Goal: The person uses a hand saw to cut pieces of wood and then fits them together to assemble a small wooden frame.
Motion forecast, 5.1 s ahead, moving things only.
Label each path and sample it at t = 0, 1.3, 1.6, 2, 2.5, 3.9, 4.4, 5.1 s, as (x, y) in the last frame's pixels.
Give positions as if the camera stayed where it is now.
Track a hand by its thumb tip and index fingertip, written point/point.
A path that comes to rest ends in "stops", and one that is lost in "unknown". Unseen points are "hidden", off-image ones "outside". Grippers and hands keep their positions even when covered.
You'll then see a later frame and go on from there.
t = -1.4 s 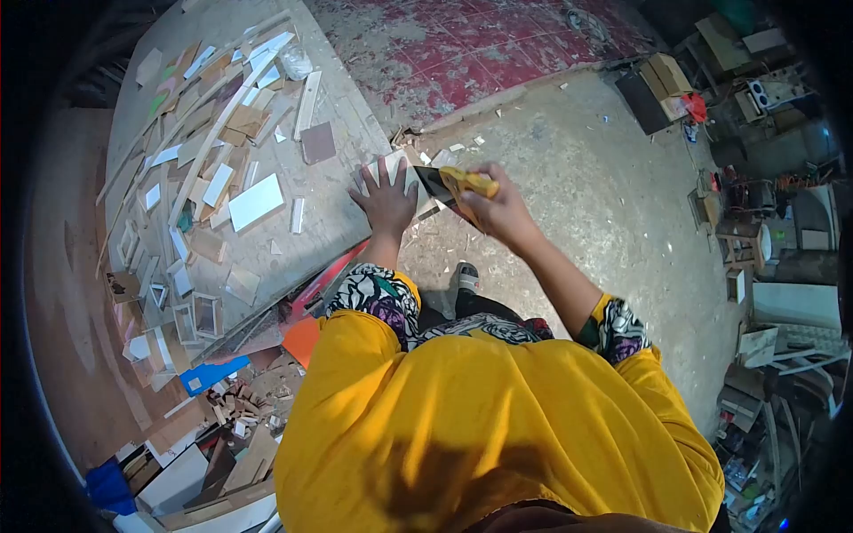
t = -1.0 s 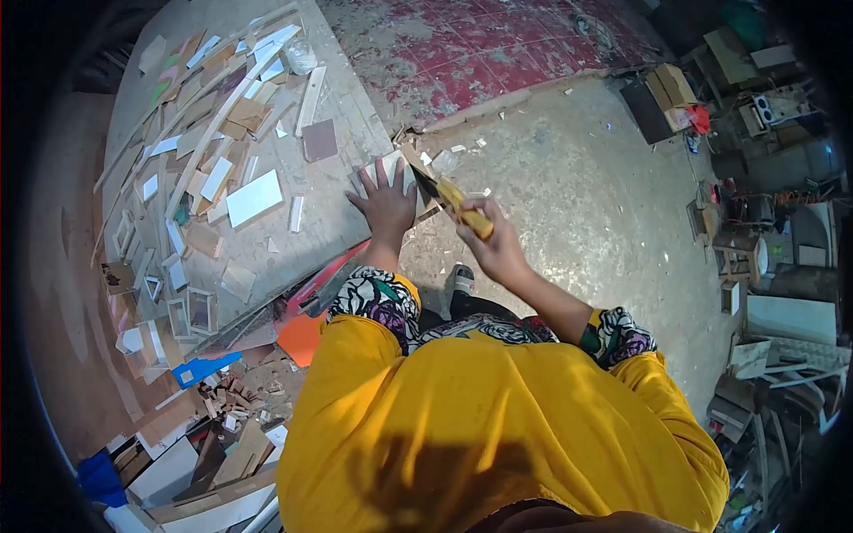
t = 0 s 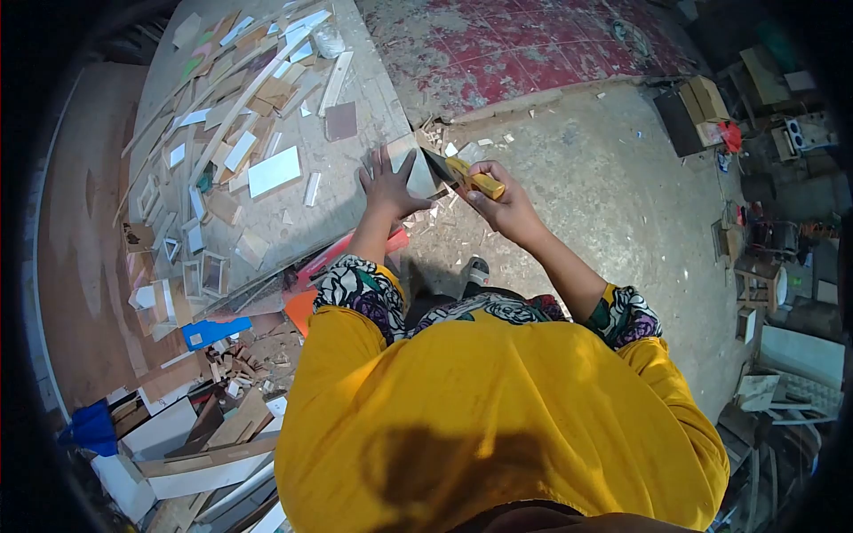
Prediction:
hand saw with yellow handle: (456, 173) (465, 186) (471, 181) (472, 152) (474, 104) hidden hidden hidden
plywood square with pink patch: (411, 171) (403, 175) (407, 158) (400, 123) (343, 136) (373, 122) (407, 107) (406, 118)
plywood square with dark stains: hidden hidden (435, 125) (431, 88) (365, 104) (398, 52) (443, 33) (436, 46)
left hand: (429, 205)/(413, 151) (404, 194)/(357, 158) (404, 164)/(376, 149) (389, 122)/(369, 112) (332, 141)/(307, 133) (361, 151)/(311, 137) (400, 149)/(348, 124) (383, 163)/(334, 132)
right hand: (470, 196)/(472, 178) (492, 215)/(495, 197) (498, 229)/(502, 210) (492, 218)/(496, 197) (506, 200)/(517, 173) (429, 203)/(460, 73) (457, 194)/(499, 70) (463, 199)/(513, 74)

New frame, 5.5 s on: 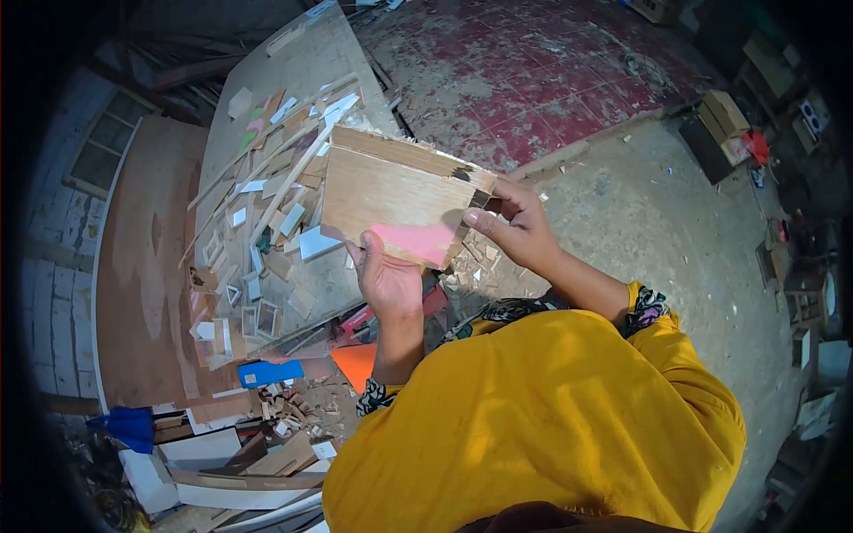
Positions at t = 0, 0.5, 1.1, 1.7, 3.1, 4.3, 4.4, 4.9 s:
hand saw with yellow handle: hidden (369, 185) (369, 185) (369, 185) (369, 185) (369, 185) (348, 223) (363, 227)
plywood square with pink patch: (393, 207) (405, 207) (442, 236) (417, 223) (417, 232) (386, 296) (379, 302) (388, 287)
plywood square with dark stains: (416, 156) (424, 159) (429, 194) (405, 179) (402, 191) (373, 271) (366, 275) (373, 264)
left hand: (369, 235)/(344, 212) (379, 239)/(360, 214) (414, 256)/(414, 238) (398, 251)/(390, 233) (400, 259)/(396, 244) (374, 315)/(373, 307) (367, 319)/(366, 310) (373, 301)/(374, 293)
right hand: (466, 219)/(458, 185) (480, 197)/(466, 185) (470, 192)/(467, 201) (491, 223)/(472, 216) (481, 228)/(469, 227) (431, 279)/(435, 273) (428, 266)/(425, 255) (440, 245)/(438, 234)

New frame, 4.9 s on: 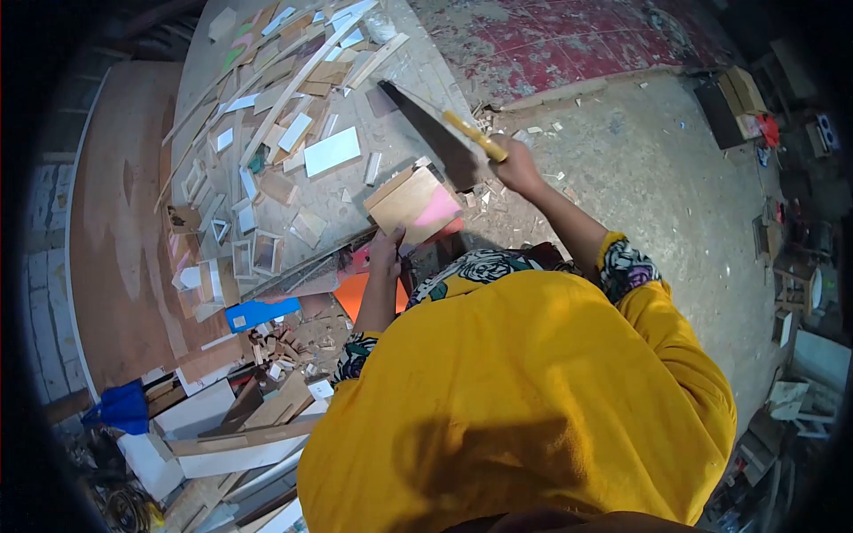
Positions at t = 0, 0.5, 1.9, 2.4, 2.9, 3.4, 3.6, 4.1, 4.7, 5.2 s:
hand saw with yellow handle: (450, 124) (587, 148) (579, 148) (555, 145) (564, 155) (567, 150) (565, 150) (581, 152) (578, 155) (568, 158)
plywood square with pink patch: (416, 207) (453, 167) (452, 158) (450, 165) (458, 161) (456, 161) (450, 164) (458, 167) (465, 165) (465, 164)
plywood square with dark stains: (399, 180) (442, 138) (443, 131) (438, 136) (447, 132) (443, 132) (439, 136) (445, 140) stops
left hand: (399, 222)/(397, 214) (437, 179)/(433, 173) (437, 170)/(434, 166) (434, 176)/(432, 170) (443, 170)/(439, 164) (441, 170)/(439, 165) (436, 173)/(432, 171) (444, 183)/(420, 177) (462, 186)/(475, 162) (469, 193)/(474, 164)
right hand: (490, 160)/(488, 149) (582, 219)/(587, 212) (567, 224)/(570, 216) (556, 216)/(559, 209) (565, 227)/(569, 219) (560, 209)/(564, 201) (557, 210)/(562, 204) (563, 213)/(568, 207) (558, 219)/(563, 213) (552, 223)/(557, 218)

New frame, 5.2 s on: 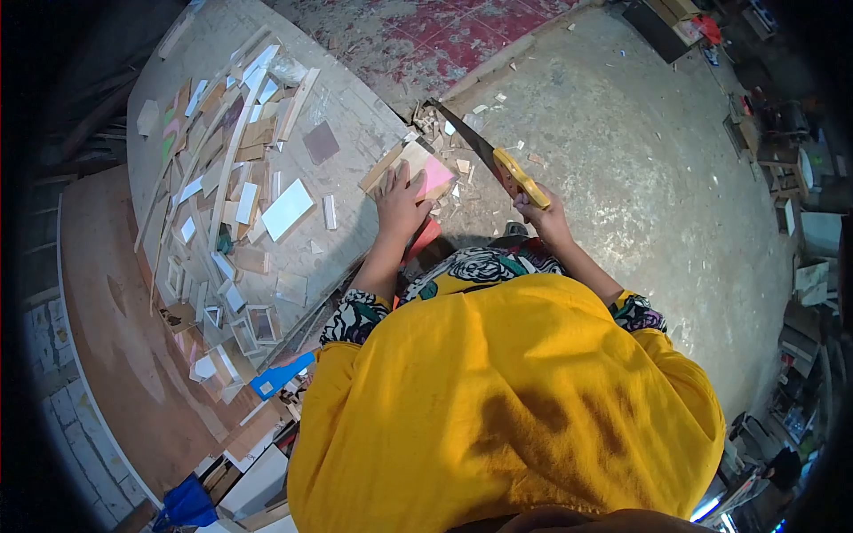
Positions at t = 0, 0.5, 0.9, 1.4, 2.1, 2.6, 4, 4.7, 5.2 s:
hand saw with yellow handle: (493, 159) (489, 160) (488, 161) (487, 162) (484, 161) (467, 139) (466, 178) (486, 174) (492, 186)
plywood square with pink patch: (414, 177) (414, 178) (413, 177) (415, 178) (414, 178) (413, 179) (413, 190) (357, 189) (332, 194)
plywood square with dark stains: (389, 160) (388, 161) (389, 160) (387, 162) (385, 163) (384, 165) (423, 160) (427, 172) (435, 161)
left hand: (429, 204)/(423, 173) (430, 204)/(424, 172) (431, 210)/(422, 173) (428, 204)/(422, 174) (437, 203)/(422, 173) (434, 206)/(422, 175) (443, 193)/(375, 170) (390, 183)/(323, 160) (386, 163)/(396, 160)
right hand: (518, 207)/(521, 200) (514, 209)/(516, 201) (514, 210)/(517, 204) (515, 211)/(517, 204) (514, 210)/(515, 200) (481, 173)/(480, 163) (453, 204)/(460, 192) (471, 191)/(480, 185) (477, 189)/(489, 186)

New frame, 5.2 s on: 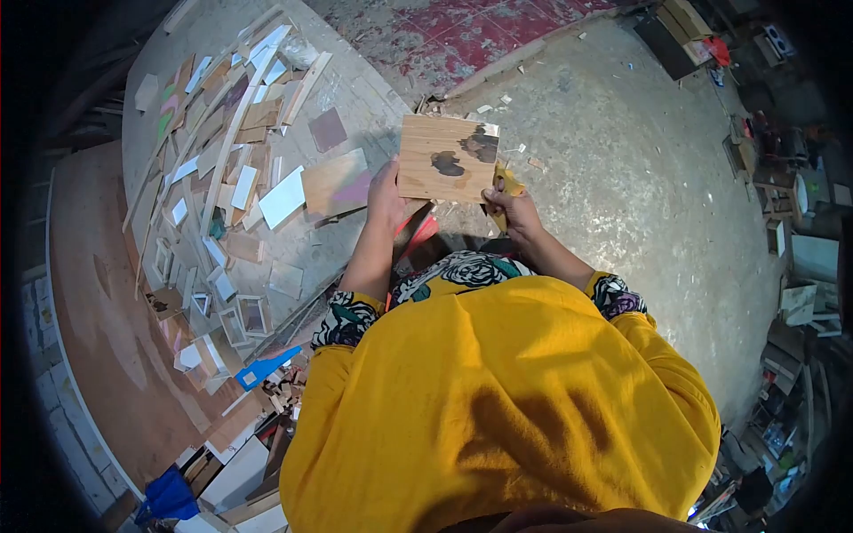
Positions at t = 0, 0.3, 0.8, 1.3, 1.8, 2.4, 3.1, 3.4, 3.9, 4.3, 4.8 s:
hand saw with yellow handle: (504, 189) (501, 175) (523, 212) (530, 225) (520, 206) (471, 170) (427, 142) (430, 132) (444, 153) (429, 139) (438, 153)
plywood square with dark stains: (448, 159) (441, 167) (438, 165) hidden hidden (435, 160) (407, 134) stops
left hand: (399, 157)/(408, 154) (406, 158)/(403, 150) (421, 153)/(402, 130) unknown
right hand: (488, 191)/(500, 189) (499, 202)/(506, 201) (557, 272)/(566, 276) (568, 291)/(582, 296) (563, 254)/(573, 261) (508, 197)/(515, 167) (450, 168)/(453, 153) (449, 139)/(450, 128) (477, 185)/(475, 168) (449, 163)/(449, 147) (466, 193)/(463, 182)

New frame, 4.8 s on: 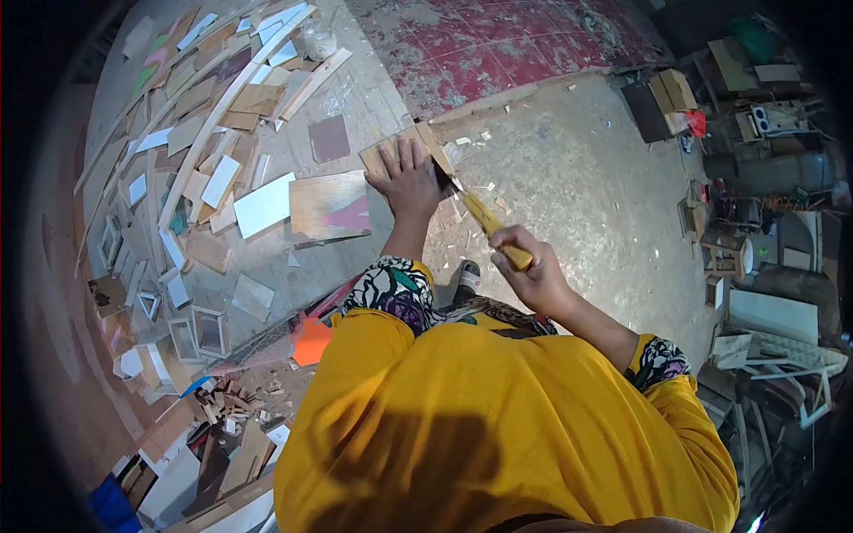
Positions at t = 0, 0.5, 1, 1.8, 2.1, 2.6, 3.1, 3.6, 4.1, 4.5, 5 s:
hand saw with yellow handle: (477, 211) (503, 229) (464, 180) (475, 199) (514, 218) (536, 216) (430, 151) (334, 108) (313, 112) stops
left hand: (429, 165)/(415, 140) (429, 165)/(411, 139) (431, 166)/(416, 141) (432, 167)/(415, 139) (431, 169)/(414, 141) (421, 247)/(401, 209) (369, 272)/(361, 252) (377, 270)/(361, 255) (366, 261)/(340, 254) (311, 247)/(280, 242) (311, 241)/(294, 232)
right hand: (498, 257)/(498, 247) (527, 286)/(531, 279) (469, 194)/(474, 190) (487, 212)/(491, 206) (537, 237)/(539, 234) (553, 251)/(556, 235) (499, 215)/(478, 190) (413, 125)/(391, 133) (391, 125)/(367, 110) (429, 178)/(433, 165) (432, 179)/(441, 169)

